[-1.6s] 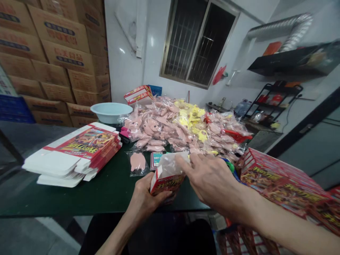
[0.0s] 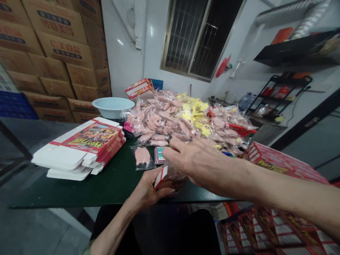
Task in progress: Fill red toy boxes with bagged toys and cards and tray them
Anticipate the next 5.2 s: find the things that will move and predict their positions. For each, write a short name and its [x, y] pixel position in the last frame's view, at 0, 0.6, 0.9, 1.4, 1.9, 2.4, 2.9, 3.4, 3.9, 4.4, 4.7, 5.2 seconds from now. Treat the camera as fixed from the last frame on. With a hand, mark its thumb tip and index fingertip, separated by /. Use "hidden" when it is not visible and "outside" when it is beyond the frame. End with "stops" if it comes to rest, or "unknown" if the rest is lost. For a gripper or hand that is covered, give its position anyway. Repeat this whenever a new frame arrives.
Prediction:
red printed toy box: [169, 180] [167, 175] [165, 179] [166, 179] [171, 178] [170, 176] [171, 180] [176, 177] [172, 176] [129, 173] [128, 173] [119, 173]
bagged pink and yellow toys: [175, 175] [170, 168] [170, 178] [170, 178] [183, 166] [175, 171] [178, 178] [178, 173] hidden hidden hidden hidden
left hand: [174, 190]/[173, 181] [173, 187]/[172, 176] [174, 195]/[173, 181] [175, 193]/[173, 183] [176, 194]/[175, 181] [179, 193]/[175, 183] [181, 195]/[177, 185] [181, 192]/[179, 181] [165, 182]/[160, 165] [127, 181]/[117, 170] [126, 182]/[117, 172] [120, 180]/[109, 173]
right hand: [183, 161]/[171, 162] [186, 165]/[173, 170] [187, 178]/[182, 185] [176, 171]/[174, 173] [189, 165]/[181, 162] [183, 174]/[173, 173] [182, 176]/[174, 181] [192, 170]/[189, 174] [202, 174]/[198, 166] [185, 167]/[185, 161] [187, 161]/[186, 165] [175, 146]/[167, 144]

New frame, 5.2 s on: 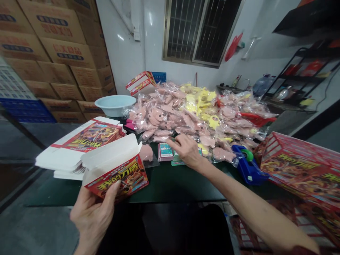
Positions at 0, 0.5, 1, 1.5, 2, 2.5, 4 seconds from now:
red printed toy box: [117, 174] [108, 174] [110, 175] [110, 176] [112, 176] [132, 169] [167, 178]
small bunch of printed cards: hidden hidden hidden hidden [166, 150] [204, 160] hidden
left hand: [117, 182]/[106, 174] [109, 183]/[95, 174] [110, 183]/[100, 174] [108, 186]/[100, 177] [108, 186]/[100, 177] [127, 179]/[118, 176] [164, 189]/[164, 177]
right hand: [177, 142]/[169, 140] [170, 157]/[168, 151] [168, 158]/[170, 154] [169, 154]/[169, 156] [166, 155]/[170, 157] [208, 160]/[207, 160] [169, 182]/[167, 170]

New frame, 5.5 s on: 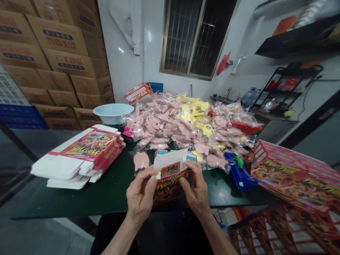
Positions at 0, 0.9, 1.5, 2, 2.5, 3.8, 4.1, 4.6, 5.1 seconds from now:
red printed toy box: [170, 183] [167, 186] [164, 188] [160, 188] [165, 184] [170, 177] [171, 177] [172, 178] [172, 183]
left hand: [152, 178]/[156, 175] [148, 177]/[153, 175] [155, 177]/[158, 173] [148, 174]/[151, 174] [164, 184]/[160, 174] [168, 177]/[165, 166] [171, 177]/[164, 168] [169, 175]/[165, 168] [171, 185]/[166, 175]
right hand: [182, 177]/[184, 164] [189, 188]/[183, 179] [185, 184]/[179, 177] [180, 190]/[174, 176] [182, 183]/[177, 176] [253, 166]/[253, 168] [259, 178]/[256, 177] [246, 193]/[249, 201] [182, 181]/[182, 198]

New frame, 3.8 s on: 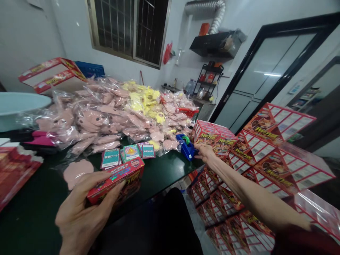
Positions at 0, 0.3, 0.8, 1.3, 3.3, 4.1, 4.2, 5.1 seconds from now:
red printed toy box: [119, 183] [120, 183] [121, 183] [120, 191] [190, 113] [218, 111] [214, 111] [213, 120]
left hand: [117, 184]/[108, 174] [120, 183]/[107, 177] [118, 181]/[109, 176] [120, 192]/[110, 185] [185, 104]/[180, 90] [215, 104]/[213, 99] [209, 104]/[207, 98] [210, 116]/[210, 112]
right hand: [195, 143]/[195, 144] [199, 150]/[197, 150] [192, 165]/[194, 170] [129, 185]/[132, 204] [212, 134]/[211, 125] [211, 140]/[211, 134] [211, 139]/[212, 134] [214, 138]/[213, 133]

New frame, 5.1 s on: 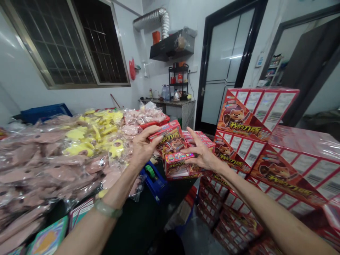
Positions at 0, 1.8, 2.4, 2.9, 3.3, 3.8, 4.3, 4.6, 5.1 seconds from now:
right hand: [184, 160]/[181, 154] outside unknown

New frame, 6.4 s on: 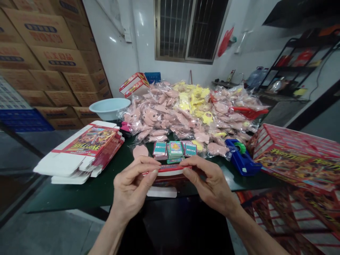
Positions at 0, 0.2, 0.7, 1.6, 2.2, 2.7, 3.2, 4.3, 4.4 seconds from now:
red printed toy box: [167, 178] [168, 178] [169, 177] [163, 175] [164, 174] [163, 173] [162, 173] [165, 179] [167, 178]
left hand: [155, 173]/[160, 172] [154, 176]/[161, 174] [164, 185]/[163, 173] [161, 173]/[154, 163] [162, 171]/[153, 158] [163, 173]/[153, 159] [161, 169]/[151, 158] [161, 181]/[173, 173] [160, 181]/[172, 172]
right hand: [185, 170]/[180, 170] [187, 173]/[180, 172] [189, 177]/[183, 165] [259, 157]/[257, 160] [250, 160]/[251, 162] [260, 156]/[258, 156] [256, 166]/[254, 168] [171, 177]/[173, 196] [172, 176]/[172, 194]

